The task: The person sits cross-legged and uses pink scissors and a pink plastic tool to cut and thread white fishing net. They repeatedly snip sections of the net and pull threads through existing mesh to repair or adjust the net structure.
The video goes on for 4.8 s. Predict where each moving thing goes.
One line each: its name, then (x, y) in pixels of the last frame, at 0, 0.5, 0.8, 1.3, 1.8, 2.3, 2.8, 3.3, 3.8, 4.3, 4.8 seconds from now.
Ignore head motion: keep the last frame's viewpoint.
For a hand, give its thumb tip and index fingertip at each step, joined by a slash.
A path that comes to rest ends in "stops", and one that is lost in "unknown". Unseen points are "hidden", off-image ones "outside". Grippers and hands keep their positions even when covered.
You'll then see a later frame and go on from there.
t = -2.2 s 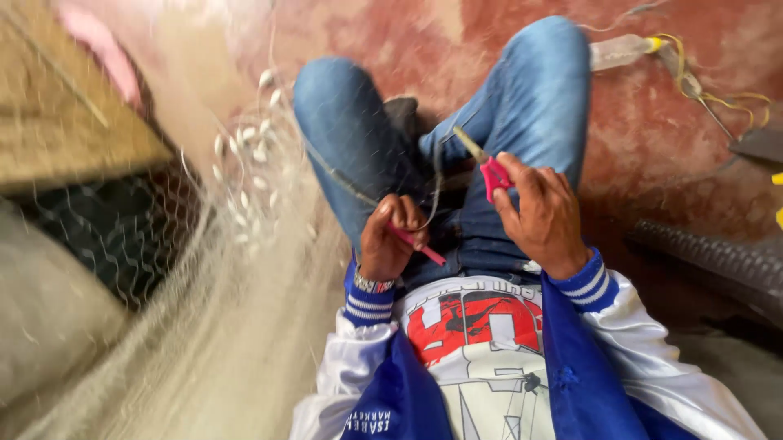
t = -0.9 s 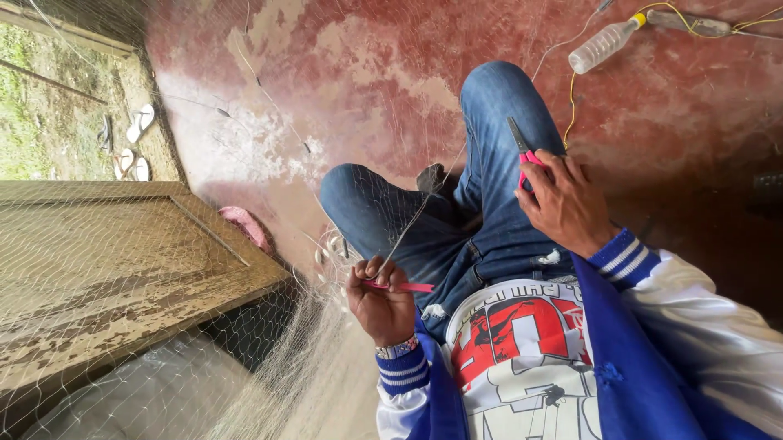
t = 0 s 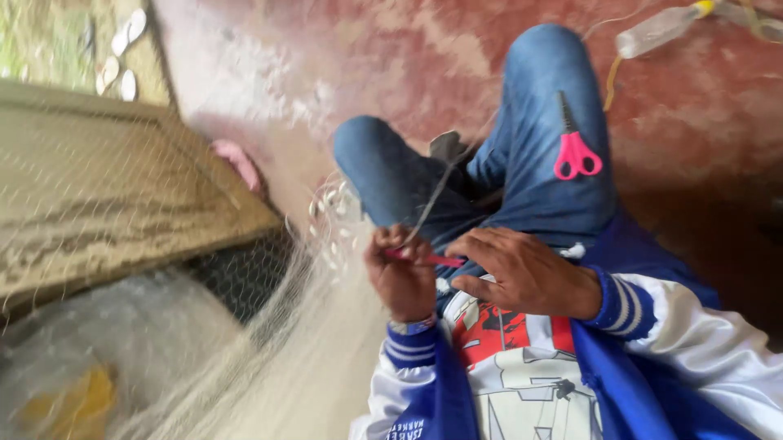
pink plastic netting needle: (423, 258) (445, 266) (453, 241) (469, 226) (494, 241) (571, 176) (602, 140) (442, 244) (481, 197) (477, 200) (494, 178)
white fishing net with weighted line: (391, 230) (400, 234) (403, 235) (407, 237) (403, 237) (403, 237) (409, 236) (409, 237) (392, 234) (404, 232) (406, 236)
left hand: (375, 240)/(382, 249) (399, 239)/(409, 237) (400, 249)/(423, 243) (412, 245)/(426, 244) (393, 239)/(409, 246) (398, 238)/(414, 245) (410, 237)/(425, 246) (417, 238)/(428, 245) (386, 239)/(393, 228) (410, 236)/(408, 230) (414, 238)/(405, 238)
right hand: (454, 282)/(447, 257) (475, 278)/(467, 269) (484, 263)/(476, 248) (497, 247)/(489, 227) (509, 240)/(492, 237) (565, 199)/(554, 181) (563, 187)/(568, 162) (426, 244)/(425, 235) (453, 211)/(449, 212) (446, 214)/(443, 214) (476, 195)/(464, 184)

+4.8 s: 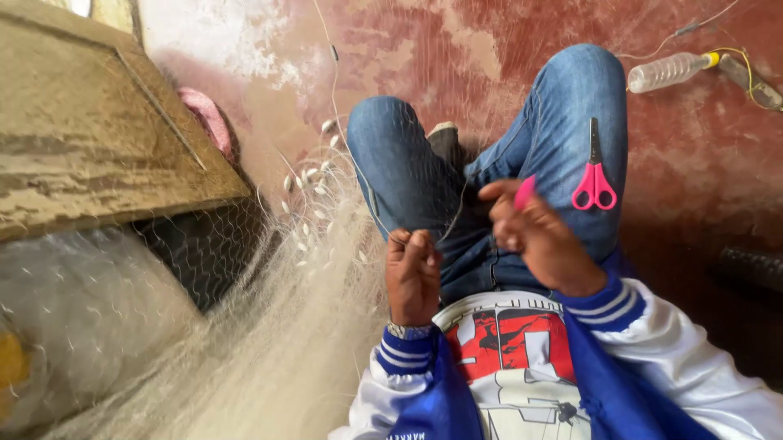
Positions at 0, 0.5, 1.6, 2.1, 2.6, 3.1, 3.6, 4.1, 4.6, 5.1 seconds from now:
pink plastic netting needle: (525, 193) (666, 235) (473, 233) (476, 223) (478, 224) (457, 230) (426, 253) (499, 274) (471, 238) (479, 240)
white fishing net with weighted line: (411, 233) (408, 242) (416, 243) (422, 243) (424, 243) (422, 243) (428, 243) (435, 240) stops
left hand: (420, 237)/(410, 236) (422, 246)/(408, 244) (426, 242)/(428, 238) (426, 240)/(438, 233) (435, 241)/(440, 233) (433, 242)/(440, 237) (449, 245)/(456, 245) (446, 239)/(454, 232) (453, 243)/(459, 236) (449, 244)/(457, 238)
right hand: (503, 208)/(490, 192) (733, 224)/(730, 239) (448, 240)/(447, 235) (450, 232)/(451, 229) (451, 234)/(452, 229) (457, 232)/(453, 224) (435, 256)/(422, 239) (501, 280)/(487, 274) (479, 249)/(472, 237) (485, 250)/(482, 230)

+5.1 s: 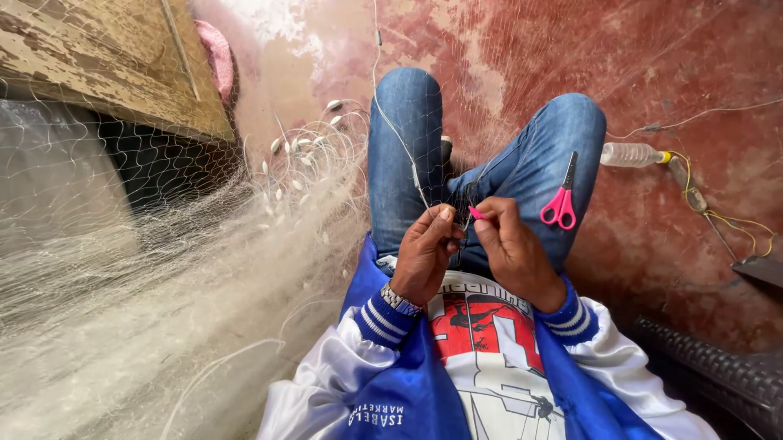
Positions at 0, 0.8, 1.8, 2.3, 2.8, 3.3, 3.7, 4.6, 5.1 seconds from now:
pink plastic netting needle: (477, 214) (467, 214) (512, 336) (490, 364) (503, 343) (469, 338) (470, 207) (554, 253) (512, 336)
left hand: (448, 213)/(454, 212) (446, 214)/(453, 213) (441, 221)/(444, 221) (441, 221)/(444, 220) (430, 215)/(433, 213) (453, 223)/(437, 225) (424, 210)/(431, 230) (433, 206)/(430, 231) (441, 208)/(430, 229)
right hand: (480, 223)/(481, 207) (473, 221)/(471, 208) (505, 334)/(495, 318) (482, 355)/(477, 353) (488, 338)/(474, 342) (461, 334)/(444, 325) (466, 213)/(470, 199) (542, 255)/(539, 237) (508, 338)/(495, 325)

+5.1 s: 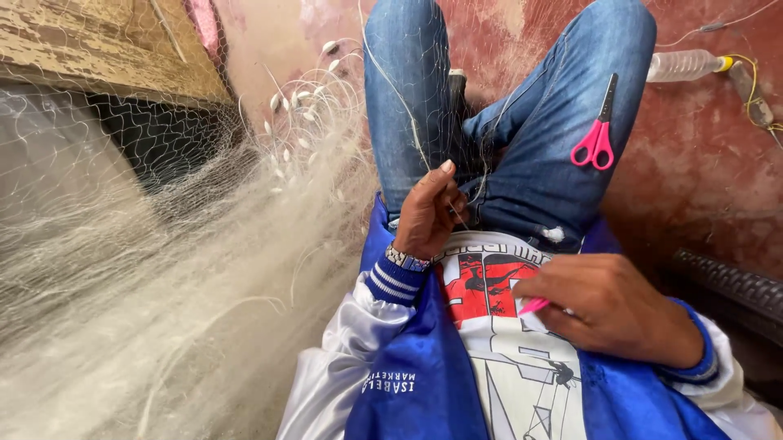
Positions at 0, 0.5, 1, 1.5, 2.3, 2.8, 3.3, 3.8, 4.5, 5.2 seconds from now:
pink plastic netting needle: (535, 306) (488, 334) (623, 187) (544, 152) (480, 173) (482, 171) (473, 160) (477, 156) (465, 181) (460, 187)
left hand: (450, 164)/(439, 188) (443, 166)/(434, 191) (406, 163)/(422, 155) (409, 172)/(420, 157) (433, 168)/(436, 152) (433, 172)/(437, 162) (435, 171)/(437, 163) (435, 169)/(435, 162) (432, 165)/(431, 158) (433, 167)/(425, 161)
right hand: (530, 308)/(516, 293) (487, 328)/(473, 326) (586, 196)/(574, 193) (516, 159)/(522, 136) (461, 175)/(460, 171) (459, 172)/(459, 166) (460, 166)/(453, 167) (463, 162)/(453, 152) (456, 178)/(450, 169) (455, 180)/(445, 165)

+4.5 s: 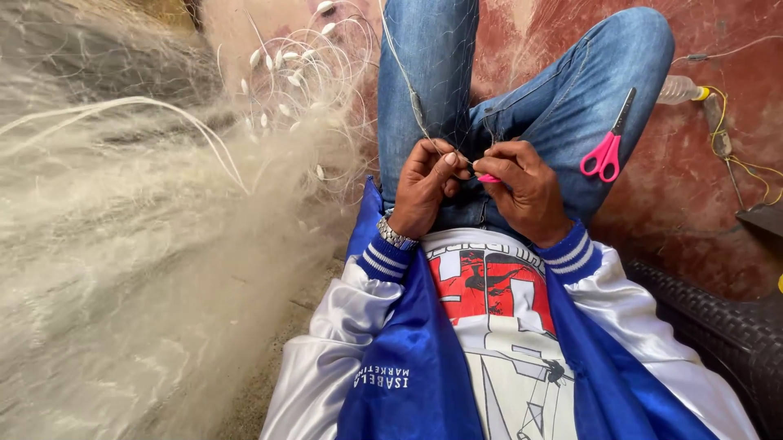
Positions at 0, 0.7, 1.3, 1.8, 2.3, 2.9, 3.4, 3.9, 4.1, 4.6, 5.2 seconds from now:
pink plastic netting needle: (491, 178) (484, 184) (554, 169) (493, 170) (491, 169) (484, 168) (481, 174) (482, 163) (480, 159) (440, 290) (439, 392)
right hand: (482, 173)/(477, 163) (479, 176)/(470, 158) (531, 162)/(514, 154) (506, 174)/(502, 167) (503, 172)/(494, 166) (497, 163)/(490, 163) (487, 168)/(481, 168) (493, 170)/(484, 157) (492, 166)/(489, 139) (443, 280)/(427, 274) (442, 342)/(436, 353)

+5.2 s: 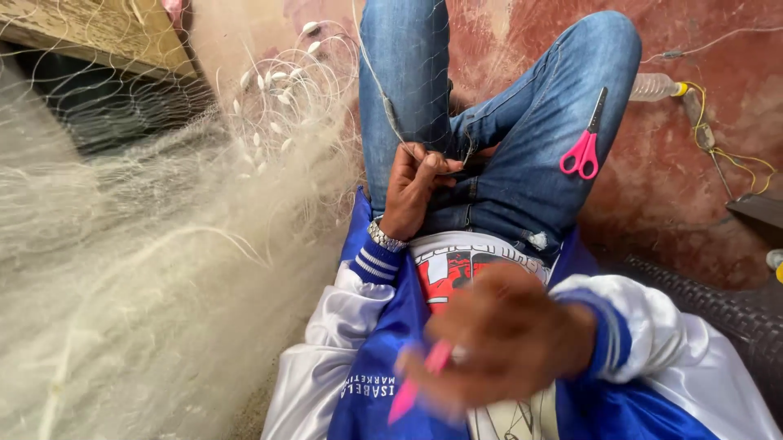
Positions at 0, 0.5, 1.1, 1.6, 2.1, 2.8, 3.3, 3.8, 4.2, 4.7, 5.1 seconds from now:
pink plastic netting needle: (418, 381) (472, 156) (545, 156) (519, 175) (567, 132) (462, 207) (471, 163) (455, 167) (429, 175) (419, 259) (480, 143)
white fishing net with weighted line: (427, 156) (423, 153) (436, 159) (438, 157) (441, 161) (443, 163) (434, 151) stops
left hand: (436, 158)/(426, 162) (423, 149)/(433, 155) (441, 162)/(441, 147) (445, 161)/(444, 138) (452, 167)/(445, 138) (459, 170)/(445, 149) (435, 151)/(441, 150) (435, 152)/(441, 152) stops
right hand: (421, 334)/(414, 344) (475, 158)/(480, 151) (550, 162)/(524, 152) (500, 183)/(490, 178) (540, 153)/(526, 129) (455, 217)/(436, 187) (486, 169)/(477, 161) (468, 169)/(465, 163) (436, 184)/(426, 165) (424, 251)/(407, 247) (466, 151)/(461, 142)

